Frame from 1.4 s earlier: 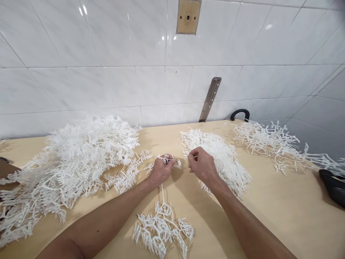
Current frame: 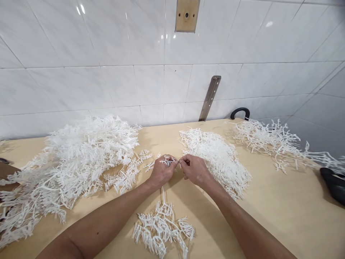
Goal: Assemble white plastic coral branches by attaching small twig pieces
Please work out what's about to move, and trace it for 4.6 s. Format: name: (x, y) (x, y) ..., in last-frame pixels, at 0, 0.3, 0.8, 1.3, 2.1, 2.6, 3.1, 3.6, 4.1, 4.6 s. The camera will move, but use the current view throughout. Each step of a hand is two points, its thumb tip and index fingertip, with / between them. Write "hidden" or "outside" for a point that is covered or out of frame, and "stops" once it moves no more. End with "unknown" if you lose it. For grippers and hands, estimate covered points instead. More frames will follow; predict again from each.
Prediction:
left hand: (176, 161)/(177, 164) (175, 164)/(174, 166) (176, 159)/(175, 162) (177, 160)/(177, 163) (176, 162)/(176, 165) (177, 156)/(178, 162) (171, 149)/(178, 157) (175, 154)/(179, 162) (176, 154)/(177, 163) (179, 158)/(175, 165)
right hand: (183, 162)/(180, 167) (181, 163)/(178, 166) (198, 151)/(197, 151) (182, 161)/(182, 167) (185, 164)/(183, 166) (185, 157)/(186, 158) (187, 155)/(186, 157) (178, 163)/(179, 167) (183, 159)/(183, 162) (183, 158)/(183, 159)

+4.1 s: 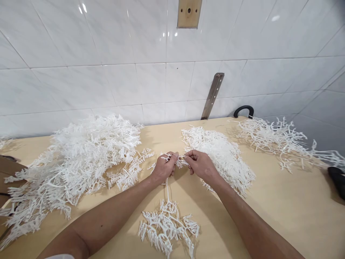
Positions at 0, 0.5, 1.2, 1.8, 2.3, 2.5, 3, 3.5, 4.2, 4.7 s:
white plastic coral branch: (169, 207) (169, 207) (169, 207) (169, 206) (169, 205) (169, 203) (169, 202) (169, 200) stops

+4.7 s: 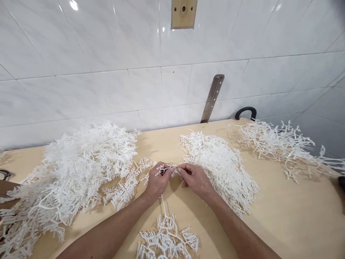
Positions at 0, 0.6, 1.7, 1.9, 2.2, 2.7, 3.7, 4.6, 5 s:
right hand: (178, 169)/(177, 173) (179, 169)/(178, 173) (180, 171)/(179, 173) (181, 169)/(181, 172) (182, 166)/(180, 171) (179, 170)/(180, 173) (178, 171)/(180, 175) (184, 164)/(188, 166) (178, 170)/(177, 173)

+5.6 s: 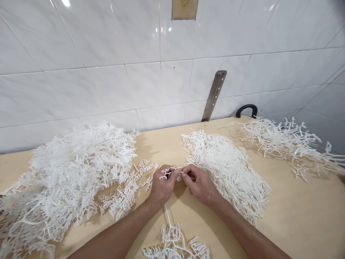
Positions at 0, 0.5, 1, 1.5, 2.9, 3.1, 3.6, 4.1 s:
right hand: (182, 174)/(184, 177) (183, 173)/(184, 176) (190, 166)/(190, 166) (181, 171)/(181, 176) (198, 161)/(201, 160) (190, 164)/(189, 170) (181, 173)/(182, 182) (182, 174)/(184, 180)

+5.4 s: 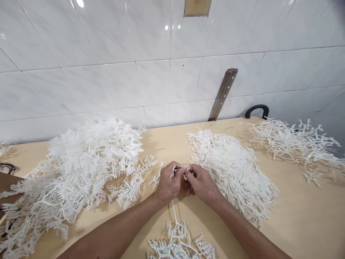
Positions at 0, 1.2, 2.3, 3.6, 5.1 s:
left hand: (184, 167)/(184, 173) (186, 166)/(184, 168) (181, 168)/(180, 175) (184, 166)/(182, 172) (191, 186)/(194, 188)
right hand: (185, 172)/(187, 177) (186, 172)/(186, 175) (187, 173)/(186, 178) (184, 170)/(186, 178) (195, 164)/(195, 168)

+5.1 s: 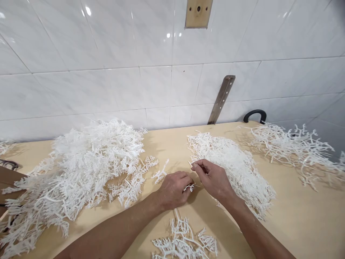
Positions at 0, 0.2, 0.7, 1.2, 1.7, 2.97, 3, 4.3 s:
white plastic coral branch: (180, 220) (180, 219) (179, 215) (182, 214) (180, 197) (140, 184) (152, 193) (173, 229)
left hand: (190, 186)/(194, 188) (189, 178)/(192, 181) (176, 160)/(172, 153) (166, 151)/(168, 151) (150, 154)/(150, 154) (165, 167)/(169, 160) (166, 171)/(171, 164) (165, 195)/(172, 193)
right hand: (195, 165)/(194, 169) (195, 163)/(194, 171) (180, 189)/(187, 199) (181, 201)/(184, 204) (178, 186)/(182, 193) (188, 166)/(186, 173) (189, 166)/(186, 172) (194, 186)/(194, 188)

